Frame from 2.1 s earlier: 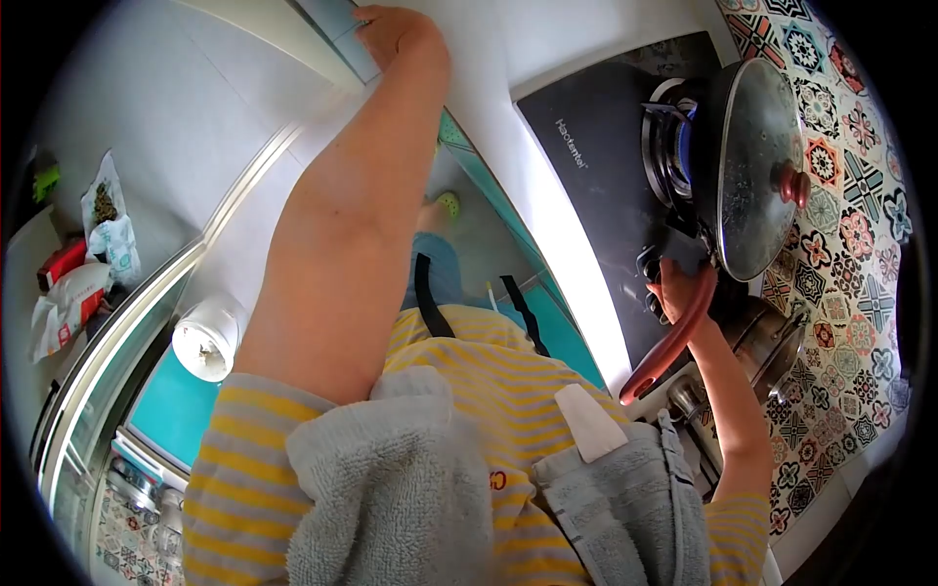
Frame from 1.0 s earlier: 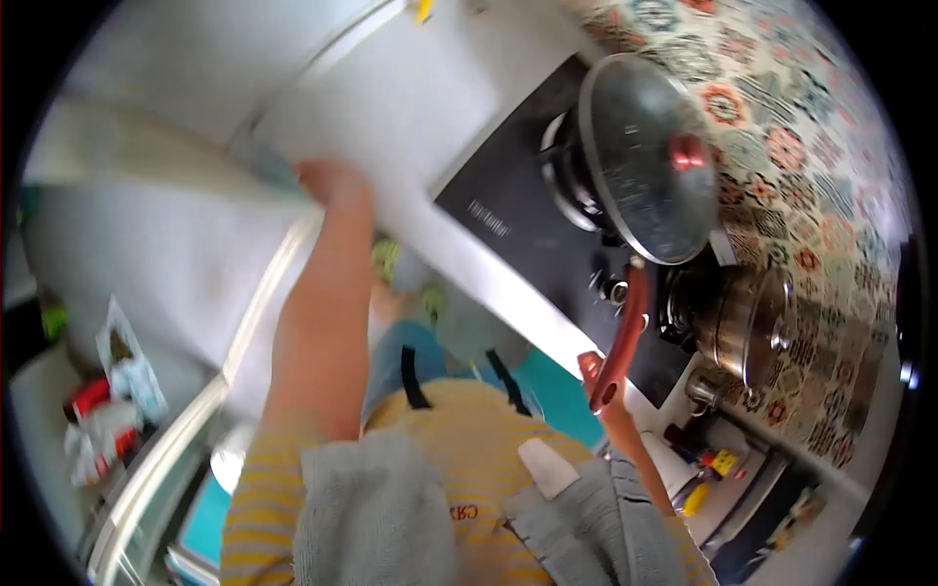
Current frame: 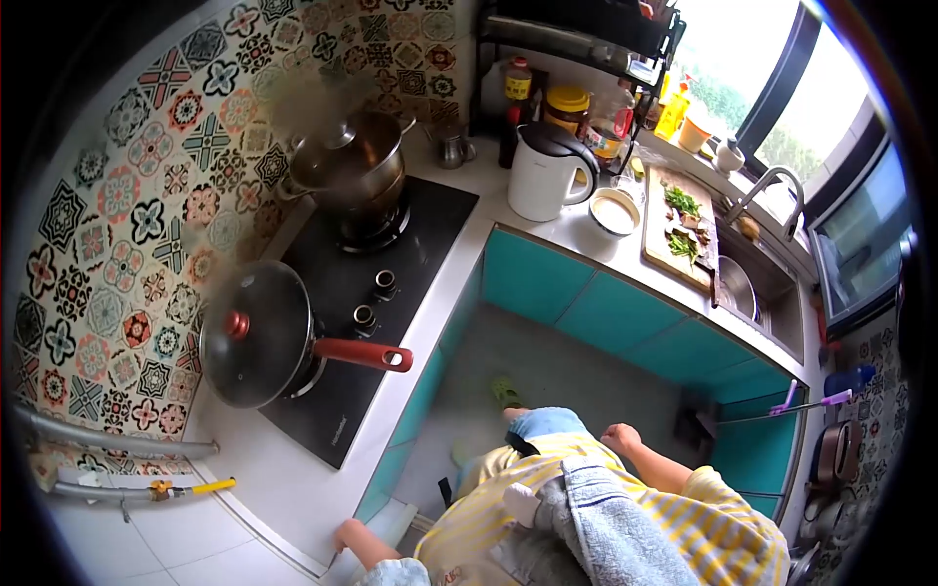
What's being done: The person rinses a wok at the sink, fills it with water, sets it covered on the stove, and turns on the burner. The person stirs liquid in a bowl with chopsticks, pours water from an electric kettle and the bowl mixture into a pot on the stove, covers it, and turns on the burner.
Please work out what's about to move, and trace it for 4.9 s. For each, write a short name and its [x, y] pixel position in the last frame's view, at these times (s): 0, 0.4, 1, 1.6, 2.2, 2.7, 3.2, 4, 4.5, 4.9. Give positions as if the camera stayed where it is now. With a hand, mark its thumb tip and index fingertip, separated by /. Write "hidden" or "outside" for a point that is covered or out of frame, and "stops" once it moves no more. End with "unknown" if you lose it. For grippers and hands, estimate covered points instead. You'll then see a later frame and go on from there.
white bowl of beige liquid: [613, 214] [613, 214] [613, 214] [613, 214] [613, 213] [653, 199] [666, 180] [648, 170] [645, 186] [636, 208]
pair of wooden chopsticks: hidden hidden hidden hidden hidden hidden hidden hidden [709, 242] [737, 221]
left hand: [360, 536]/[355, 539] [383, 515]/[393, 518] [511, 333]/[512, 335] [348, 133]/[336, 126] [515, 181]/[516, 179] [633, 175]/[634, 193] [655, 168]/[649, 173] [637, 165]/[630, 167] [638, 176]/[628, 179] [623, 203]/[612, 201]
right hand: [603, 437]/[603, 438] [599, 394]/[598, 393] [640, 313]/[636, 316] [648, 269]/[646, 272] [633, 217]/[626, 224] [676, 199]/[664, 206] [711, 135]/[705, 132] [726, 32]/[724, 29] [708, 237]/[702, 237] [733, 228]/[745, 218]

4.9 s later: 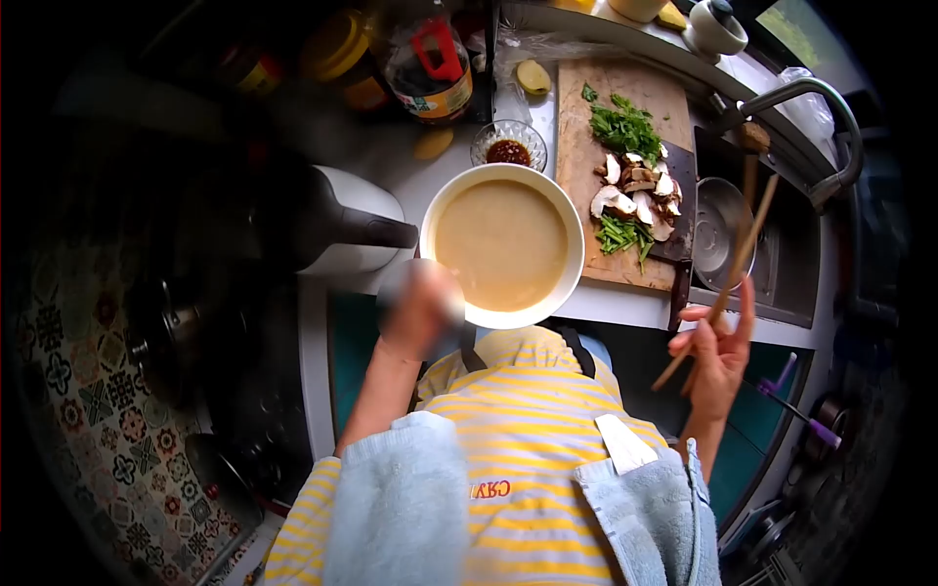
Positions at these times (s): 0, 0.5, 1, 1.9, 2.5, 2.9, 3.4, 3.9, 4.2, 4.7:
white bowl of beige liquid: [501, 246] [510, 256] [529, 248] [550, 253] [541, 255] [540, 258] [547, 259] [552, 273] hidden hidden
pair of wooden chopsticks: [721, 293] [747, 320] [742, 311] [672, 281] [681, 284] [671, 290] [660, 279] [706, 286] [768, 328] [810, 358]
left hand: [454, 284]/[452, 244] [460, 272]/[467, 231] [474, 266]/[487, 222] [500, 270]/[512, 225] [488, 275]/[499, 225] [489, 277]/[498, 226] [490, 277]/[502, 225] [476, 301]/[500, 233] unknown
right hand: [701, 324]/[744, 280] [773, 397]/[758, 411] [824, 386]/[745, 354] [739, 269]/[677, 275] [740, 268]/[682, 273] [724, 262]/[674, 285] [729, 266]/[674, 282] [840, 314]/[771, 308] unknown

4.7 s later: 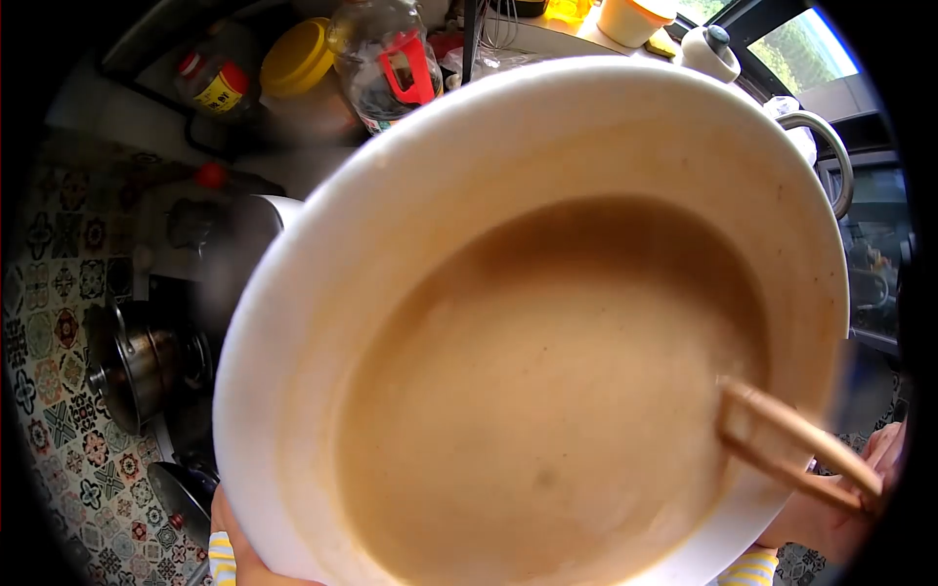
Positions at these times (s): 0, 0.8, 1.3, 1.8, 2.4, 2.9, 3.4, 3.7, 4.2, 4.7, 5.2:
white bowl of beige liquid: hidden hidden hidden [523, 350] [480, 314] [463, 318] [452, 319] [445, 320] [443, 322] [433, 315] [431, 297]
pair of wooden chopsticks: [799, 447] [757, 490] [802, 437] [781, 396] [677, 346] [661, 344] [617, 330] [631, 331] [641, 332] [601, 272] [574, 276]

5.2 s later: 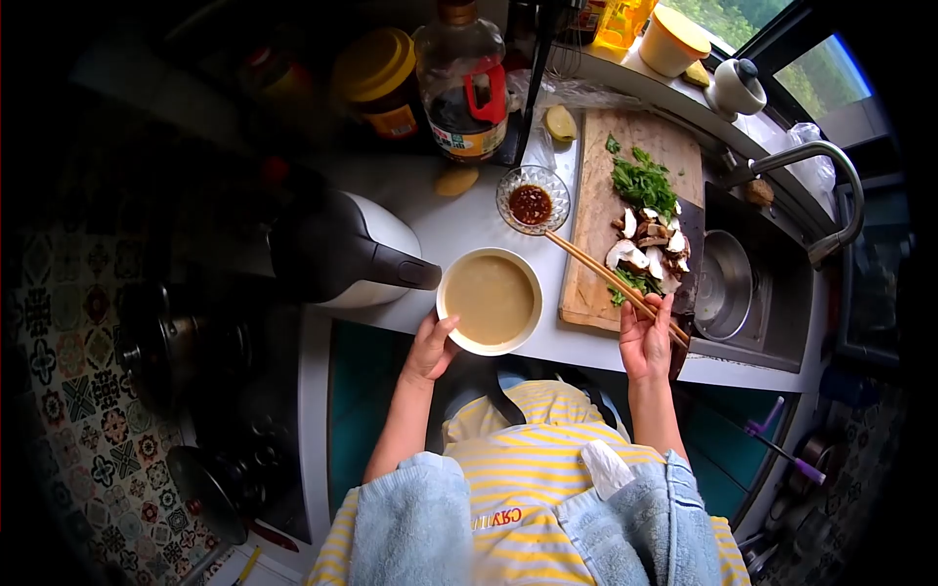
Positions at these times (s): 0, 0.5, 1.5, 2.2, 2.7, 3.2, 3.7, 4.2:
pair of wooden chopsticks: [617, 287] [650, 271] [554, 273] stops
brown glass lid with steel knob: [138, 353] [138, 353] [138, 353] [138, 353] [138, 353] [138, 353] [126, 366] outside
left hand: [456, 318]/[462, 295] [461, 304]/[465, 288] [450, 288]/[461, 281] [359, 395]/[371, 396] [310, 489]/[290, 457] [134, 436]/[108, 429] [104, 365]/[102, 359] outside
right hand: [674, 298]/[653, 300] [650, 282]/[648, 278] [574, 274]/[563, 261] [529, 379]/[522, 371] [343, 519]/[321, 504] [277, 399]/[267, 392] [291, 383]/[283, 378] [219, 328]/[223, 325]

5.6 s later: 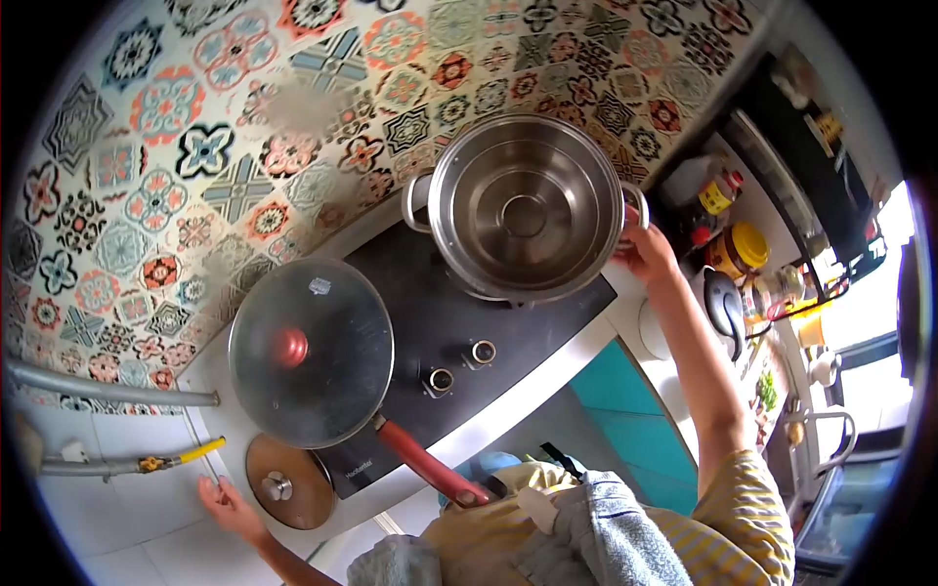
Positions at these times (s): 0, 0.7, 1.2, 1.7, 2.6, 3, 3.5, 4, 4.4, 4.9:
stainless steel two-handled pot: [525, 209] [740, 490] [763, 543] [780, 517] [780, 477] [785, 502] [783, 517] [777, 539] [792, 541] [786, 544]
left hand: [222, 480]/[203, 476] [746, 471]/[741, 464] [794, 461]/[793, 458] [802, 411]/[804, 404] [806, 400]/[802, 394] [807, 446]/[801, 449] [785, 474]/[784, 479] [751, 523]/[753, 524] [759, 532]/[761, 534] [750, 541]/[751, 542]
right hand: [619, 232]/[611, 205] [763, 553]/[773, 530] [759, 583]/[766, 579] [782, 549]/[784, 549] [792, 518]/[793, 511] [789, 538]/[789, 533] [808, 536]/[808, 530] [823, 509]/[813, 524] [837, 496]/[829, 513] [828, 510]/[821, 521]

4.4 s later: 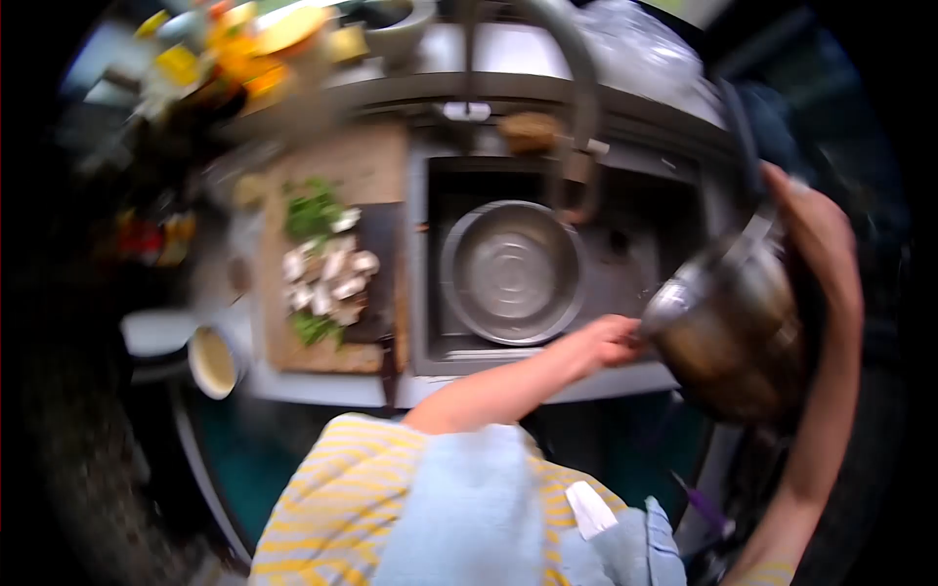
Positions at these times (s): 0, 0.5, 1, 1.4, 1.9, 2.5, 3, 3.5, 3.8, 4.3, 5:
stainless steel two-handled pot: [728, 325] [721, 332] [625, 450] [238, 484] [131, 537] [92, 450] [92, 435] [94, 432] [94, 435] [96, 438] [97, 454]
white electric kettle with black lid: [158, 344] [158, 344] [158, 344] [158, 344] [158, 344] [158, 344] [158, 344] [163, 336] [160, 338] [95, 384] [72, 409]
left hand: [638, 330]/[645, 330] [635, 351]/[636, 354] [517, 424]/[516, 430] [179, 526]/[178, 502] [182, 572]/[167, 556] [123, 486]/[118, 477] [121, 468]/[115, 460] [122, 465]/[118, 461] [122, 467]/[118, 461] [118, 465]/[117, 459] [146, 563]/[145, 558]
right hand: [767, 174]/[787, 220] [778, 208]/[783, 240] [611, 355]/[614, 363] [290, 434]/[318, 400] [108, 476]/[98, 445] [143, 394]/[145, 371] [146, 377]/[143, 346] [163, 356]/[164, 331] [156, 358]/[160, 322] [77, 394]/[68, 367] [53, 421]/[48, 412]

